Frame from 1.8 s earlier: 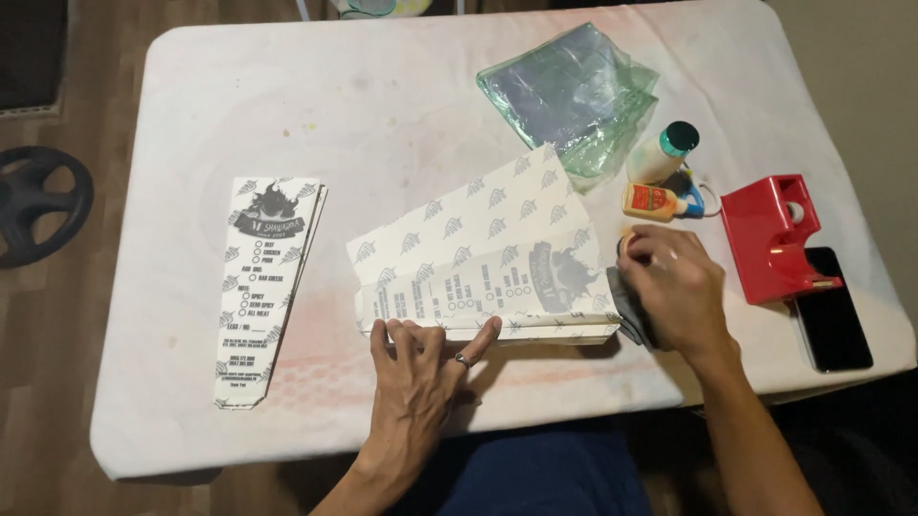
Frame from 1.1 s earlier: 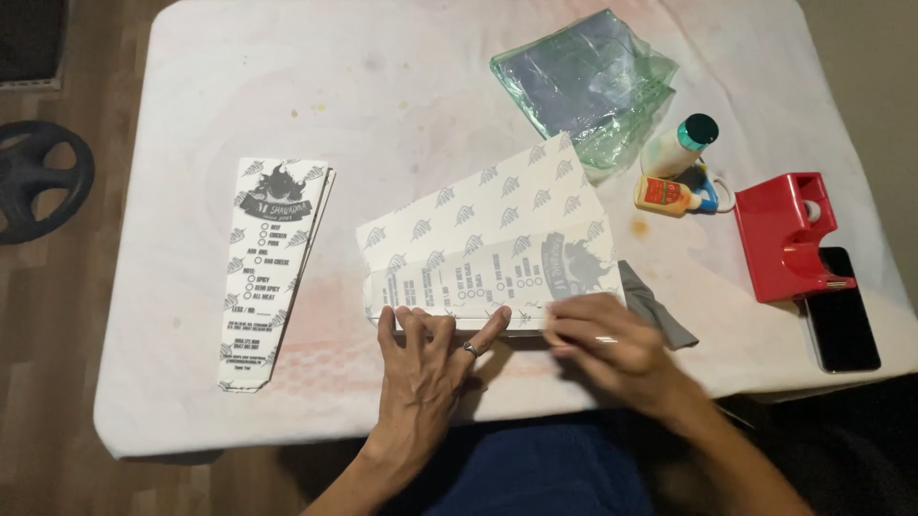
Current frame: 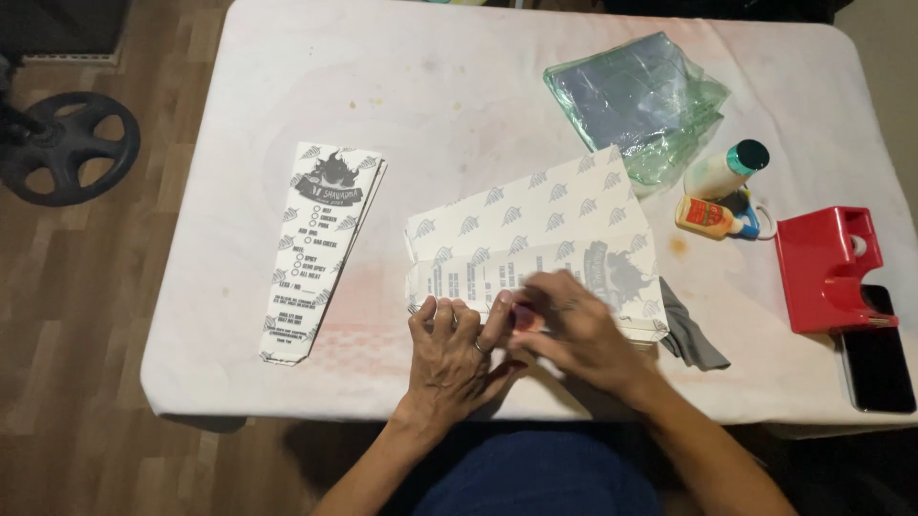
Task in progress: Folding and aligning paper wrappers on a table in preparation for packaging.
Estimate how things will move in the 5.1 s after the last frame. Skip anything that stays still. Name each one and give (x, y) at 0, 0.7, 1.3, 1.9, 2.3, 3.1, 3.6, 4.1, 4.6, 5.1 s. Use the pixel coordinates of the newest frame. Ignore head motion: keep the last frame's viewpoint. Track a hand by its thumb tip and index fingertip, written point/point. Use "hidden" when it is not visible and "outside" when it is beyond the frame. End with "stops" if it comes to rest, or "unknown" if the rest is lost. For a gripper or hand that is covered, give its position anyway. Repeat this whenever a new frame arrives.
small round orange cap: (525, 318) hidden hidden hidden (375, 294) stops
printed white paper wrapper: (538, 255) (540, 255) (540, 250) (543, 251) (541, 251) (539, 254) (536, 278) (537, 279) stops
left hand: (527, 364)/(501, 296) (554, 351)/(538, 323) (496, 346)/(479, 303) (412, 326)/(410, 290) (508, 352)/(525, 326) (541, 333)/(526, 299) (539, 329)/(522, 300) (472, 289)/(475, 282) (467, 290)/(471, 290) (473, 291)/(481, 288)
right hand: (519, 342)/(524, 285) (558, 334)/(556, 316) (556, 325)/(555, 314) (555, 313)/(556, 310) (563, 309)/(551, 307) (529, 172)/(528, 170) (544, 294)/(542, 282) (537, 299)/(541, 304) (583, 311)/(582, 314) (599, 316)/(600, 316)

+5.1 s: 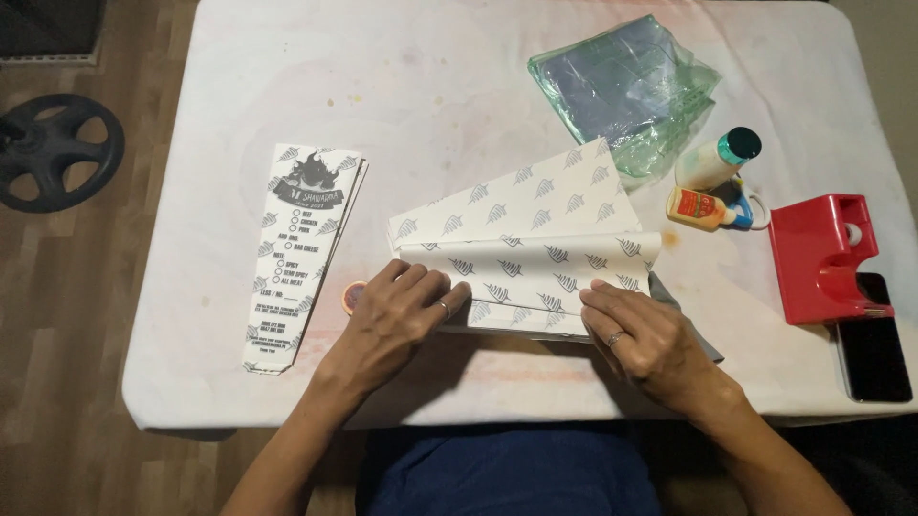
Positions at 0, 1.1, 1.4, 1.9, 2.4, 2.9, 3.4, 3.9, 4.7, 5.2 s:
small round orange cap: (354, 298) (354, 298) (354, 298) hidden hidden hidden hidden hidden (686, 269) (689, 267)
printed white paper wrapper: (525, 284) (513, 289) (529, 280) (520, 289) (523, 282) (525, 287) (530, 279) (537, 283) (518, 257) (296, 249)
left hand: (454, 296)/(462, 292) (498, 337)/(513, 291) (527, 363)/(516, 317) (527, 364)/(519, 320) (529, 370)/(532, 307) (531, 374)/(537, 297) (534, 362)/(529, 306) (523, 333)/(539, 290) (478, 277)/(508, 252) (296, 266)/(267, 271)
right hand: (584, 317)/(586, 317) (578, 342)/(576, 316) (452, 288)/(454, 285) (421, 278)/(385, 276) (411, 267)/(397, 252) (601, 266)/(585, 239) (431, 269)/(415, 257) (664, 279)/(660, 256) (681, 276)/(689, 252) (621, 299)/(620, 285)

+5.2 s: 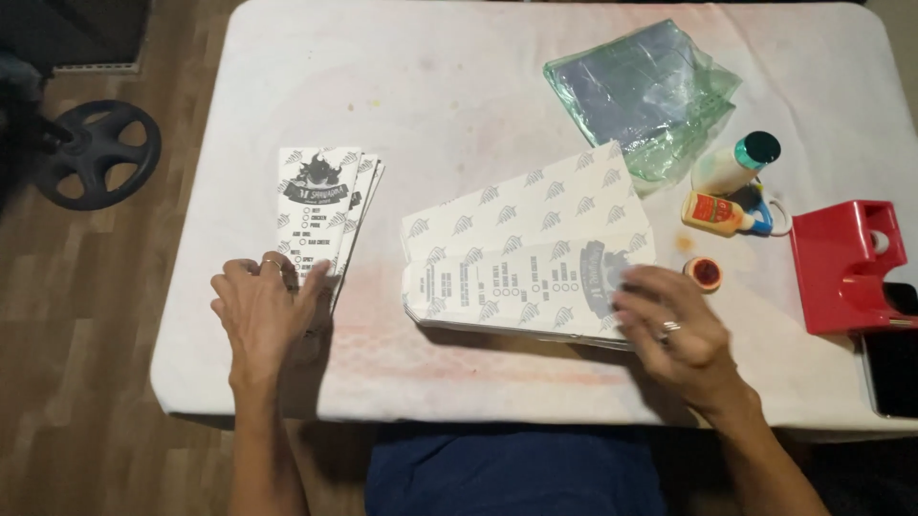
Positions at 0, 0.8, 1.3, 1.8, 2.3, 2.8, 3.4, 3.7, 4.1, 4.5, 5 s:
left hand: (310, 262)/(284, 267) (368, 285)/(331, 250) (483, 318)/(487, 309) (482, 316)/(485, 309) (483, 313)/(484, 309) (481, 316)/(482, 309) (447, 317)/(444, 312) (438, 316)/(436, 311) (429, 307)/(423, 309) (435, 297)/(419, 305) (438, 299)/(429, 303)
right hand: (627, 302)/(626, 288) (568, 327)/(568, 324) (569, 332)/(570, 321) (574, 330)/(575, 323) (570, 330)/(571, 322) (562, 315)/(568, 320) (501, 322)/(503, 322) (501, 324)/(501, 321) (503, 313)/(506, 315) (504, 306)/(505, 298) (512, 309)/(510, 300)

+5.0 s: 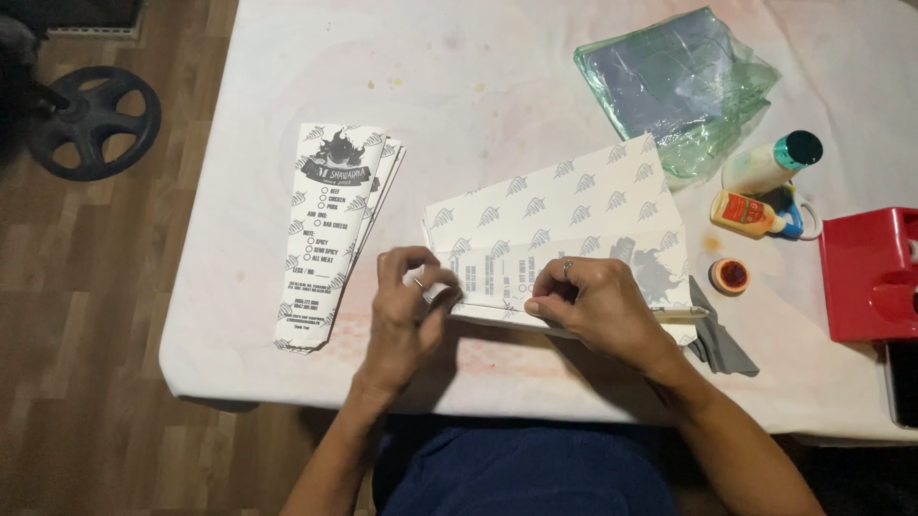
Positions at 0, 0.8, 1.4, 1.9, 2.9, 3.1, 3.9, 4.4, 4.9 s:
small round orange cap: (729, 275) (729, 275) (729, 275) (729, 275) hidden hidden (534, 312) hidden hidden
left hand: (463, 293)/(453, 296) (527, 361)/(542, 308) (528, 397)/(549, 309) (529, 387)/(549, 308) (525, 386)/(544, 310) (528, 387)/(546, 311) (537, 384)/(521, 295) (547, 348)/(528, 308) (436, 287)/(424, 271)
right hand: (539, 306)/(537, 297) (588, 311)/(592, 306) (617, 317)/(633, 314) (647, 321)/(658, 316) (627, 356)/(622, 325) (666, 353)/(665, 325) (534, 331)/(532, 285) (574, 336)/(577, 324) (571, 327)/(572, 319)

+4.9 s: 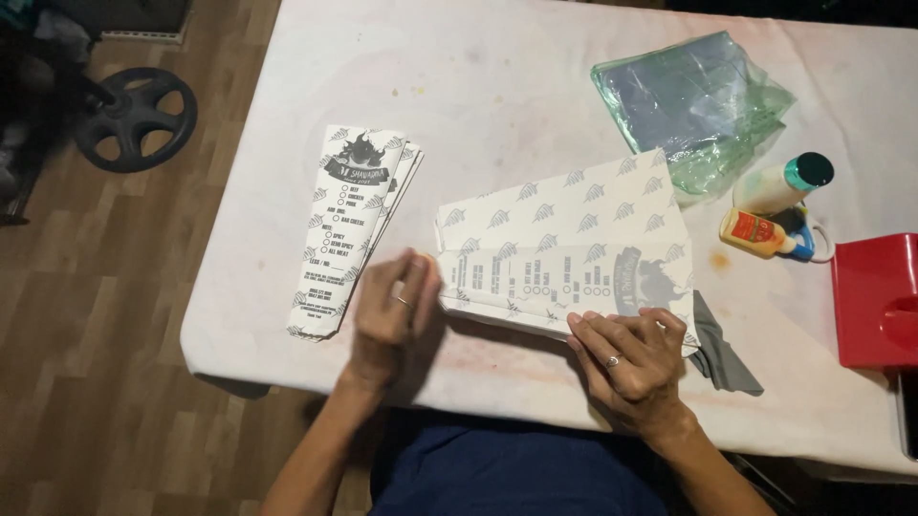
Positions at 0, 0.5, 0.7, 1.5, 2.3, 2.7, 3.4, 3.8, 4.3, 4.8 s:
printed white paper wrapper: (571, 254) (570, 250) (569, 253) (566, 251) (563, 258) (562, 274) (566, 283) stops
left hand: (442, 284)/(430, 267) (414, 285)/(405, 270) (415, 301)/(405, 268) (564, 340)/(552, 294) (567, 335)/(548, 293) (565, 335)/(546, 296) (495, 278)/(502, 272) (495, 278)/(500, 281) (497, 278)/(500, 280) (497, 292)/(494, 291)
right hand: (570, 331)/(570, 323) (576, 329)/(574, 314) (589, 317)/(574, 312) (571, 283)/(572, 280) (565, 166)/(567, 173) (563, 291)/(569, 288) (557, 293)/(560, 298) (609, 317)/(605, 319) (625, 320)/(630, 325) (621, 317)/(632, 317)

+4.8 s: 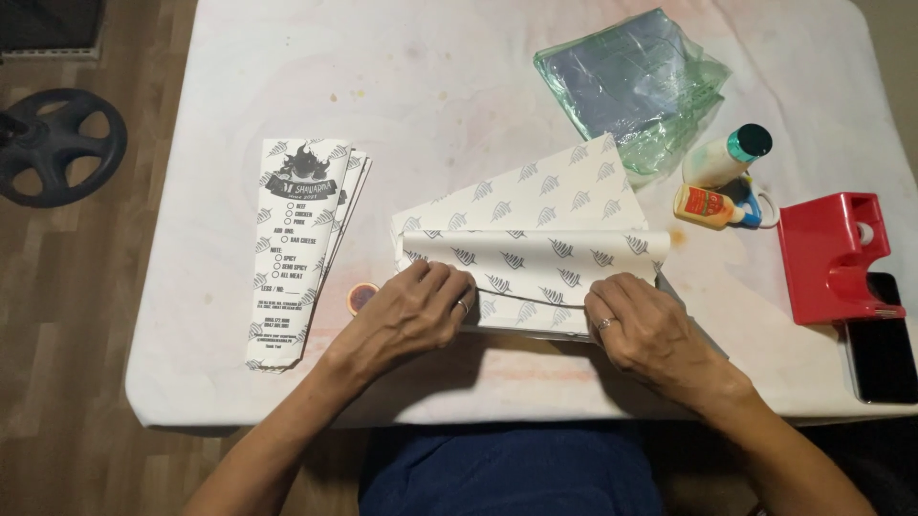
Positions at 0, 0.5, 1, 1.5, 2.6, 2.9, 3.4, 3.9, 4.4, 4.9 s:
left hand: (461, 295)/(458, 294) (454, 280)/(463, 274) (444, 280)/(471, 272) (457, 298)/(468, 289) (472, 299)/(487, 291) (476, 305)/(486, 304) (483, 310)/(493, 300) (483, 304)/(497, 296) (544, 366)/(545, 296) (514, 333)/(520, 303)
right hand: (586, 306)/(597, 304) (604, 322)/(604, 316) (602, 318)/(599, 312) (604, 317)/(607, 315) (608, 321)/(606, 321) (610, 326)/(601, 322) (605, 321)/(600, 321) (612, 323)/(581, 313) (592, 331)/(562, 308) (355, 330)/(348, 319)

